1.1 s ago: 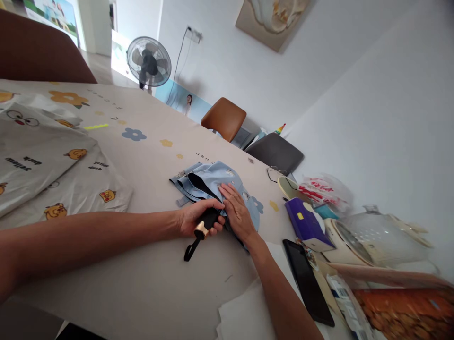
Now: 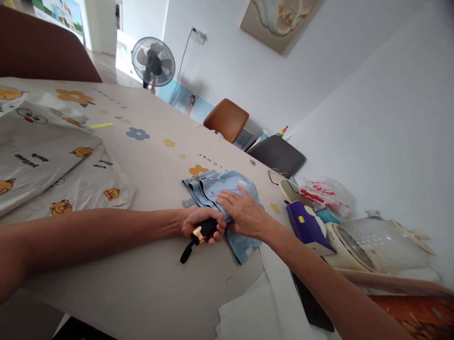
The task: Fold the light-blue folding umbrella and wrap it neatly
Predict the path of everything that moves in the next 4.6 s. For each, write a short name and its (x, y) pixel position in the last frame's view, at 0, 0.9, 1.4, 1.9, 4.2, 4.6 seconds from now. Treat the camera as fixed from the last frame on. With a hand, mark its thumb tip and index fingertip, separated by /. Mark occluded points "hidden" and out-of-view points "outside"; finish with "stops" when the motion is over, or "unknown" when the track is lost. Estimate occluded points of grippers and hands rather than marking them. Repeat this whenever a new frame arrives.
light-blue folding umbrella: (223, 201) (241, 221) (241, 210) (239, 189) (245, 194) (244, 195)
left hand: (225, 225)/(221, 223) (226, 250)/(224, 242) (230, 236)/(221, 233) (228, 214)/(215, 215) unknown
right hand: (227, 220)/(215, 202) (223, 234)/(223, 225) (232, 226)/(222, 204) unknown

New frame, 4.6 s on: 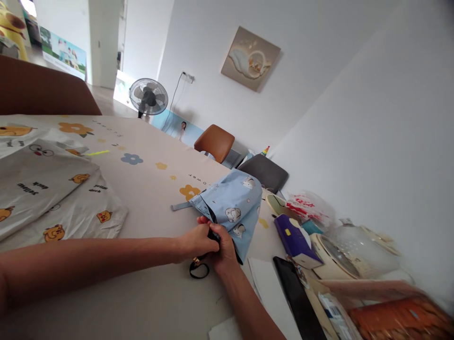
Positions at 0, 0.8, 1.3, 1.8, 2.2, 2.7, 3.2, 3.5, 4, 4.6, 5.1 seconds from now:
light-blue folding umbrella: (228, 211) (218, 207) (215, 205) (216, 207) (218, 208) (217, 207) (217, 207) (218, 205) (217, 207) (236, 198) (234, 205)
left hand: (216, 248)/(214, 240) (204, 175)/(198, 177) (202, 163)/(199, 165) (195, 175)/(194, 174) (197, 185)/(196, 188) (193, 191)/(190, 187) (194, 177)/(191, 176) (203, 191)/(205, 191) (207, 212)/(207, 200) (229, 191)/(226, 185) (230, 199)/(230, 201)
right hand: (212, 224)/(205, 221) (212, 228)/(218, 239) (210, 228)/(216, 236) (211, 227)/(217, 233) (211, 226)/(217, 231) (209, 226)/(216, 231) (211, 223)/(214, 228) (214, 219)/(215, 227) (214, 219)/(215, 227) (228, 214)/(227, 221) (227, 215)/(221, 219)

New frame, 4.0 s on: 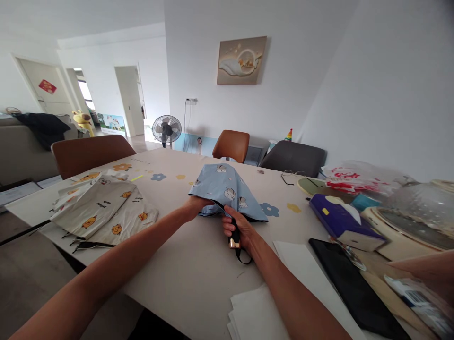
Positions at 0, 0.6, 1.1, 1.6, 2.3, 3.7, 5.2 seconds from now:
light-blue folding umbrella: (225, 195) (238, 183) (238, 190) (242, 191) (240, 191) (233, 194) (238, 198)
left hand: (217, 201)/(215, 192) (230, 179)/(229, 175) (234, 185)/(234, 187) (220, 186)/(222, 180) (211, 182)/(207, 183) (238, 187)/(232, 183) (234, 176)/(230, 183)
right hand: (224, 206)/(228, 214) (232, 197)/(235, 205) (233, 199)/(230, 205) (231, 202)/(233, 208) (234, 199)/(236, 209) (220, 215)/(223, 220) (216, 212)/(221, 218)

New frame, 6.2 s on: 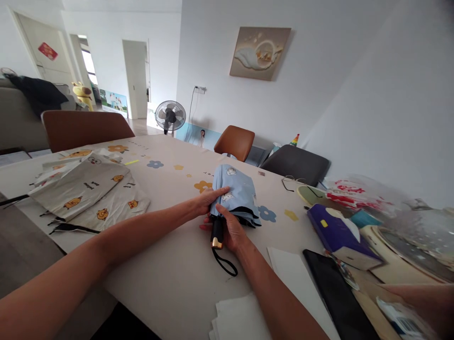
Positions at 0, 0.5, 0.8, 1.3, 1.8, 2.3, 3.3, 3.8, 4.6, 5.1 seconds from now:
left hand: (230, 187)/(224, 195) (228, 187)/(228, 197) (228, 199)/(228, 199) (228, 197)/(224, 195) (228, 197)/(225, 199) (228, 198)/(228, 200) (251, 201)/(256, 206) (243, 164)/(249, 169) (190, 185)/(190, 186) (185, 185)/(188, 186)
right hand: (217, 205)/(211, 208) (216, 209)/(215, 213) (218, 207)/(218, 213) (214, 212)/(216, 214) (227, 202)/(217, 212) (219, 208)/(217, 213) (216, 214)/(220, 219) (217, 212)/(220, 216) (222, 203)/(222, 211) (223, 202)/(222, 211)

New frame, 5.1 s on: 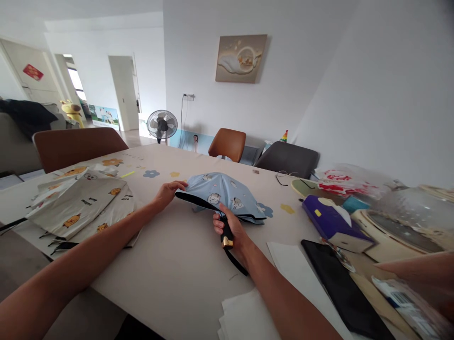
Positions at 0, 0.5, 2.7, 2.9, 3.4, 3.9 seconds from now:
right hand: (219, 204)/(220, 212) (219, 205)/(221, 213) (212, 216)/(209, 223) (211, 215)/(207, 212) (210, 214)/(213, 220) (210, 215)/(213, 218)

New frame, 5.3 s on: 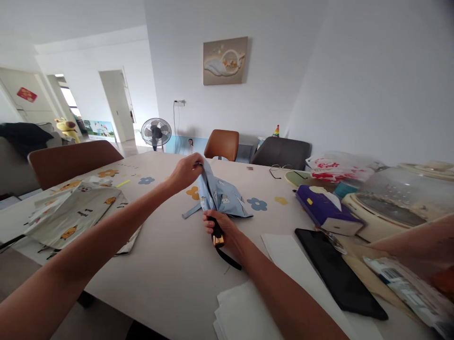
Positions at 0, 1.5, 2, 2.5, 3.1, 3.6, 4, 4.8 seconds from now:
light-blue folding umbrella: (219, 198) (206, 196) (206, 197) (210, 198) (209, 199) (211, 199) (209, 198) (207, 199)
left hand: (198, 169)/(203, 168) (165, 199)/(166, 199) (159, 206)/(168, 208) (187, 178)/(186, 182) (186, 180)/(183, 180) (199, 208)/(217, 199) (200, 214)/(216, 203) (198, 213)/(208, 205)

